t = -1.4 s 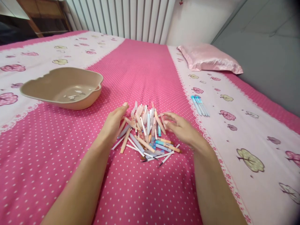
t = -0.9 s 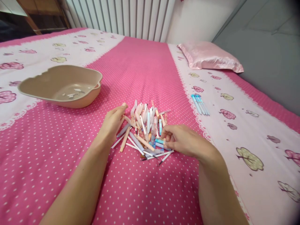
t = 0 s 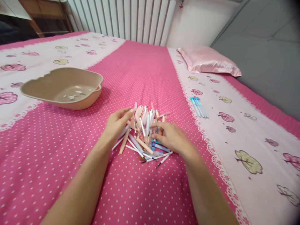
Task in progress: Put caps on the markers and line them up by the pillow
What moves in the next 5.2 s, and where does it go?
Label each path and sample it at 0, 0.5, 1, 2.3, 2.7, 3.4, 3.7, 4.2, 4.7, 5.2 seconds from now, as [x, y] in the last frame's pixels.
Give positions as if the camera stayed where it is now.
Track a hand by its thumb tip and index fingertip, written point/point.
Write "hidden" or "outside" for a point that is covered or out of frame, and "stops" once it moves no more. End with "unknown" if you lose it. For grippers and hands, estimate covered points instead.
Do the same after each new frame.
lavender pen grip section: hidden hidden hidden hidden hidden hidden [118, 111] [125, 109] [127, 110] [130, 111]
left hand: [135, 111]/[134, 110] [134, 128]/[137, 115] [132, 122]/[133, 114] [127, 114]/[129, 111] [123, 119]/[125, 119] [121, 124]/[116, 127] [118, 113]/[116, 114] [126, 110]/[128, 111] [128, 112]/[130, 113] [132, 113]/[132, 112]
right hand: [154, 134]/[151, 128] [167, 135]/[159, 132] [164, 125]/[167, 117] [165, 128]/[159, 120] [165, 128]/[159, 121] [167, 127]/[160, 121] [169, 125]/[162, 119] [147, 130]/[137, 130] [145, 132]/[142, 137] [170, 109]/[171, 100]

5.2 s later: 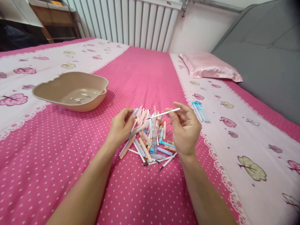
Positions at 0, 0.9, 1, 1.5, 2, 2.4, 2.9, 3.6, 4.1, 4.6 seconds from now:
lavender pen grip section: [134, 114] [142, 122] [142, 122] [143, 124] [143, 125] [143, 126] [144, 125] [139, 120] stops
white pen refill: [164, 113] [174, 112] [173, 112] [170, 112] [165, 115] [164, 115] [155, 119] [146, 113] stops
lavender pen barrel with blue end: [164, 151] [164, 151] [164, 151] [164, 151] [164, 151] [164, 151] [164, 151] [164, 151] [162, 150] [163, 144]
left hand: [136, 115]/[136, 115] [144, 124]/[147, 122] [144, 124]/[147, 122] [145, 125]/[148, 123] [148, 126]/[150, 125] [148, 126]/[150, 125] [148, 126]/[151, 124] [143, 121]/[145, 118] [140, 120]/[142, 117] [143, 121]/[143, 118]
right hand: [173, 113]/[174, 104] [185, 109]/[190, 103] [185, 108]/[189, 104] [182, 108]/[187, 105] [178, 109]/[181, 106] [177, 110]/[179, 106] [162, 115]/[161, 113] [164, 125]/[163, 123] [166, 152]/[164, 151] [162, 146]/[163, 147]

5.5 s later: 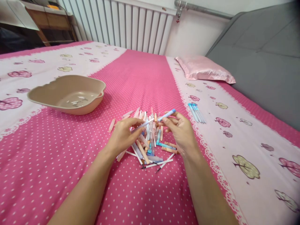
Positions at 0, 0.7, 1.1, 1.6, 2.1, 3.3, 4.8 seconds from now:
lavender pen barrel with blue end: [166, 115] [163, 116] [161, 116] [159, 117] [158, 118] [160, 118] [160, 119]
left hand: [144, 127]/[146, 125] [147, 128]/[148, 126] [146, 128]/[149, 125] [146, 128]/[149, 125] [146, 129]/[149, 126] [147, 129]/[153, 127] [149, 131]/[152, 128]
right hand: [162, 117]/[165, 115] [159, 117]/[162, 116] [156, 119]/[160, 116] [155, 119]/[158, 115] [154, 120]/[156, 117] [153, 123]/[157, 112] [150, 126]/[155, 113]

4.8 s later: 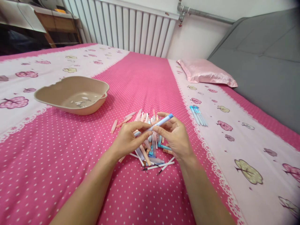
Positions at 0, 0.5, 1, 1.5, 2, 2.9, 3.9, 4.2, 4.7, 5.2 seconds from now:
lavender pen grip section: [147, 131] [146, 129] [146, 130] [147, 131] [146, 131] [147, 130] [138, 119] stops
lavender pen barrel with blue end: [164, 121] [162, 118] [163, 120] [162, 118] [160, 119] [161, 118] [143, 106] [145, 106] stops
left hand: [151, 132]/[155, 129] [150, 130]/[155, 127] [151, 131]/[154, 130] [152, 131]/[155, 136] [152, 133]/[148, 134] [152, 131]/[155, 131] [144, 120]/[144, 121] stops
right hand: [153, 127]/[158, 114] [156, 127]/[159, 109] [153, 126]/[159, 113] [154, 127]/[155, 112] [151, 129]/[155, 115] [152, 128]/[156, 116] [147, 135]/[143, 134] [144, 137]/[143, 136] [143, 140]/[143, 138] [154, 129]/[150, 125]

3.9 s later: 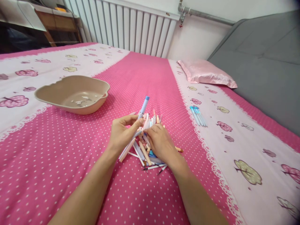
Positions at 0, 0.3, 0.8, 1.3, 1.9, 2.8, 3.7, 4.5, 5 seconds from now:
lavender pen grip section: [139, 119] [140, 120] [140, 120] [141, 120] [140, 125] [142, 126] [145, 127] [139, 121] [141, 127]
lavender pen barrel with blue end: [144, 106] [145, 106] [146, 106] [146, 107] [156, 117] [158, 118] [160, 118] [147, 106] [146, 105]
blue pen cap: hidden hidden hidden [151, 128] [176, 112] [168, 114] [169, 114] [153, 97] [148, 94]
left hand: [145, 120]/[145, 121] [145, 120]/[145, 120] [145, 121]/[145, 120] [145, 121]/[145, 121] [146, 126]/[147, 122] [147, 126]/[148, 123] [150, 129]/[151, 127] [147, 122]/[145, 121] [149, 123]/[146, 121]
right hand: [147, 135]/[144, 134] [145, 137]/[144, 136] [144, 140]/[143, 138] [154, 129]/[150, 125] [176, 115]/[178, 108] [169, 117]/[170, 109] [170, 117]/[170, 109] [143, 136]/[144, 125] [134, 139]/[134, 136]

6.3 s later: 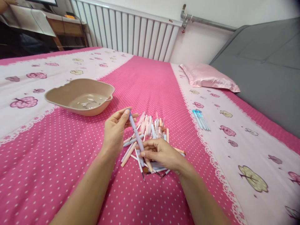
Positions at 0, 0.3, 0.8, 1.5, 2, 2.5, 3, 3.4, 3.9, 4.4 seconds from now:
lavender pen grip section: [141, 144] [143, 142] [142, 140] [144, 138] [144, 139] [144, 138] [143, 139] [143, 140] [149, 131] [170, 124]
lavender pen barrel with blue end: [133, 122] [136, 119] [136, 119] [135, 117] [132, 119] [132, 118] [132, 119] [132, 119] [140, 111] [166, 105]
blue pen cap: [129, 111] [133, 109] [132, 109] [130, 108] [126, 109] [126, 109] [126, 110] [126, 110] [136, 102] [165, 96]
left hand: [131, 110]/[132, 108] [131, 110]/[136, 115] [140, 116]/[139, 116] [136, 113]/[136, 114] [128, 110]/[127, 107] [129, 110]/[126, 108] [129, 111]/[125, 109] [129, 111]/[125, 109] [128, 110]/[128, 111] [127, 109]/[126, 111]
right hand: [138, 155]/[138, 156] [141, 151]/[136, 150] [139, 150]/[137, 146] [143, 145]/[145, 142] [143, 146]/[145, 143] [143, 146]/[145, 143] [143, 146]/[145, 143] [142, 147]/[145, 144] [149, 139]/[151, 135] [169, 127]/[170, 126]

